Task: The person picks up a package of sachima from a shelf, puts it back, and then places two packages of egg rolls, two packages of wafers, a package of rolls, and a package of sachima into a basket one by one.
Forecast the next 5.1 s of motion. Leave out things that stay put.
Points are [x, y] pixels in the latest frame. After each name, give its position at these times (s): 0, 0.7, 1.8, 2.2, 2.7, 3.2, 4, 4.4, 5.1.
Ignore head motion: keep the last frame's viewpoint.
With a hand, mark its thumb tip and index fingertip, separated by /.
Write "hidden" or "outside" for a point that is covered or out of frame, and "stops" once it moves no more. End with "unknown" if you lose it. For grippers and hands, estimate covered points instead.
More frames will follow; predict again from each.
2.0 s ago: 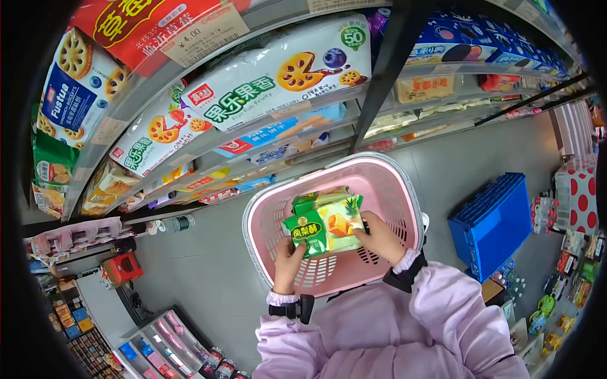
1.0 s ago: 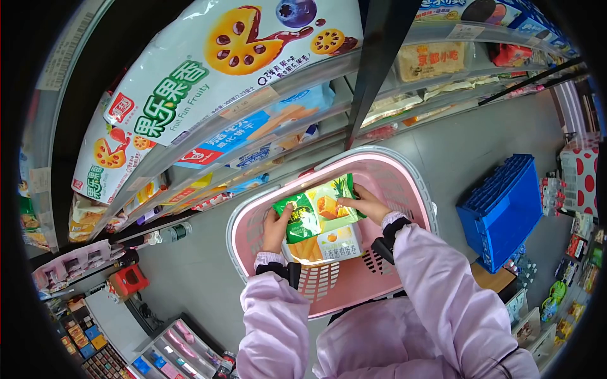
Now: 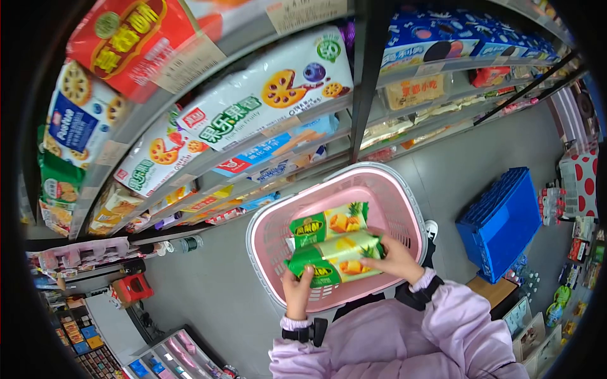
green pineapple cake package: [335, 261] [336, 277] [337, 267] [338, 272] [494, 215] [490, 166] [443, 126] [433, 119] [433, 120]
green pineapple cake package: [329, 225] [329, 225] [369, 251] [381, 259] [571, 160] [526, 126] hidden hidden hidden
left hand: [310, 267]/[307, 260] [312, 280]/[312, 274] [315, 265]/[317, 263] [313, 274]/[312, 270] [498, 214]/[487, 206] [489, 158]/[482, 156] [434, 115]/[428, 114] [418, 116]/[417, 113] [417, 112]/[415, 110]
right hand: [363, 263]/[365, 235] [359, 275]/[358, 257] [355, 260]/[356, 249] [371, 265]/[374, 248] [530, 205]/[521, 187] [511, 159]/[506, 152] [461, 115]/[455, 116] [452, 104]/[449, 99] [453, 105]/[452, 97]

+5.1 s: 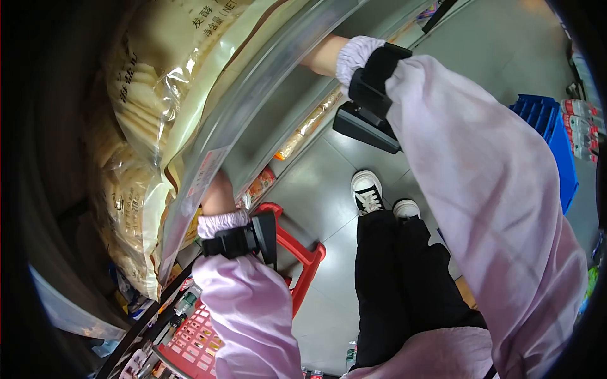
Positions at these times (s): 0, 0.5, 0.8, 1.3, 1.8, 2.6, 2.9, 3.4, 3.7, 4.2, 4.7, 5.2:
white and yellow egg roll package: [217, 353] [217, 353] [217, 353] [217, 353] [217, 353] [217, 353] [218, 355] [235, 334] [231, 337] outside outside outside
left hand: [208, 148]/[207, 144] [231, 167]/[222, 157] [237, 164]/[227, 155] [367, 329]/[364, 316] outside outside [202, 366]/[202, 359] [210, 339]/[210, 337] [207, 347]/[213, 343] outside unknown
right hand: [267, 67]/[262, 40] [284, 104]/[278, 64] [290, 110]/[281, 63] [422, 357]/[419, 334] unknown

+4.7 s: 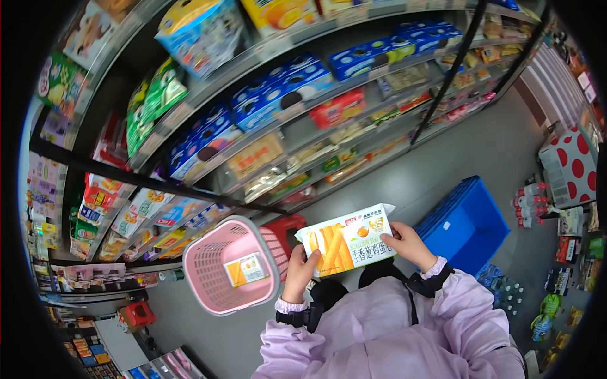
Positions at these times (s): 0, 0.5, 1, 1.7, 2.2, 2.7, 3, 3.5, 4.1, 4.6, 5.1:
white and yellow egg roll package: [346, 241] [389, 230] [388, 217] [406, 172] [405, 150] [390, 137] [376, 134] [365, 135] [377, 124] [377, 123] [389, 123]
left hand: [317, 252]/[313, 247] [368, 234]/[361, 231] [364, 224]/[358, 216] [396, 172]/[394, 170] [404, 145]/[403, 143] [389, 144]/[387, 139] [376, 139]/[379, 135] [360, 136]/[358, 135] [367, 139]/[370, 132] [371, 134]/[371, 131] [373, 137]/[365, 134]
right hand: [382, 238]/[384, 230] [428, 224]/[427, 225] [425, 217]/[427, 214] [444, 157]/[445, 153] [438, 140]/[434, 137] [416, 136]/[417, 126] [400, 122]/[400, 116] [394, 119]/[394, 116] [400, 126]/[402, 121] [400, 123]/[400, 121] [406, 134]/[409, 125]

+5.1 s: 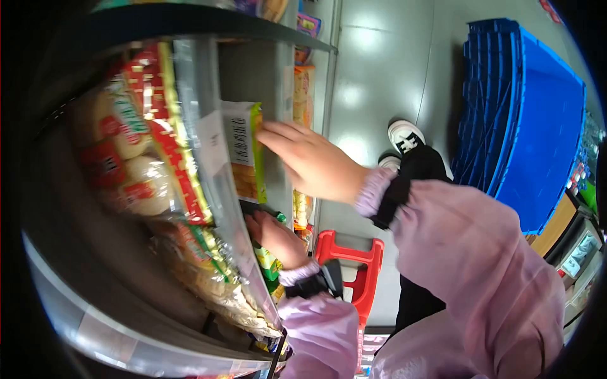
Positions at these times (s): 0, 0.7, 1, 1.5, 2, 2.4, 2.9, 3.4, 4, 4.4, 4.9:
white and yellow egg roll package: hidden hidden [333, 346] [333, 346] [333, 346] [332, 347] [338, 329] [331, 338] outside [344, 378] [293, 218]
left hand: [260, 215]/[250, 210] outside outside outside outside [325, 355]/[325, 350] [329, 337]/[331, 334] [324, 344]/[329, 339] outside outside/[323, 375] [314, 276]/[294, 253]

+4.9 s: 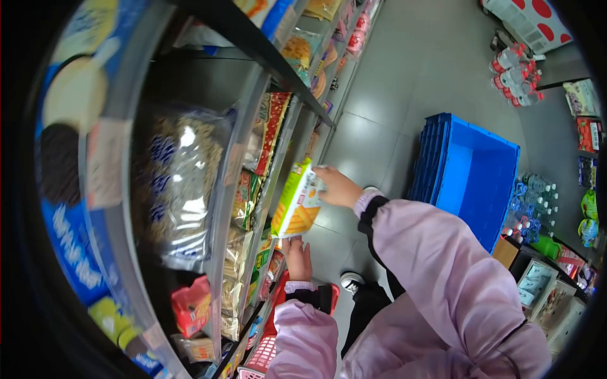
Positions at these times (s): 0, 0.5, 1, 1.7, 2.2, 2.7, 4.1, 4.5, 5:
white and yellow egg roll package: [298, 200] [285, 183] [284, 184] [285, 178] [283, 180] [283, 180] [283, 180] [283, 180] hidden
left hand: [300, 241]/[289, 227] [281, 215]/[267, 207] [282, 217]/[265, 211] [289, 214]/[275, 211] [295, 232]/[279, 228] [301, 375]/[293, 362] outside outside outside
right hand: [320, 194]/[314, 170] [295, 169]/[289, 154] [299, 172]/[290, 156] [308, 169]/[298, 153] [318, 190]/[314, 162] outside/[318, 368] outside outside outside

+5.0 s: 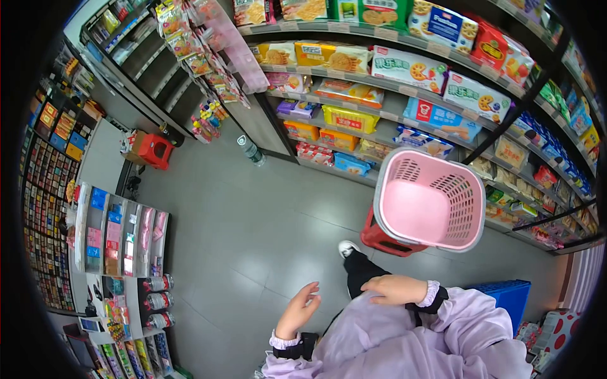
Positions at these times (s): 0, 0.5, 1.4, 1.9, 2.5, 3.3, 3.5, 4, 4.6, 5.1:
pair of red and white wafer packages: [315, 154] [315, 154] [315, 154] [315, 154] [320, 153] [319, 152] [316, 154] [306, 173] [293, 138] [395, 153]
left hand: [320, 298]/[317, 284] [258, 198]/[261, 190] [263, 154]/[267, 154] [295, 159]/[294, 158] [300, 144]/[301, 147] [301, 146]/[304, 146] [297, 149]/[300, 150] [283, 167]/[287, 169] [255, 132]/[268, 134] [347, 142]/[361, 136]
right hand: [373, 301]/[364, 289] [320, 198]/[318, 191] [297, 175]/[302, 175] [317, 189]/[323, 189] [323, 163]/[333, 161] [324, 160]/[331, 158] [321, 162]/[329, 159] [312, 186]/[324, 180] [299, 160]/[322, 156] [414, 183]/[431, 189]

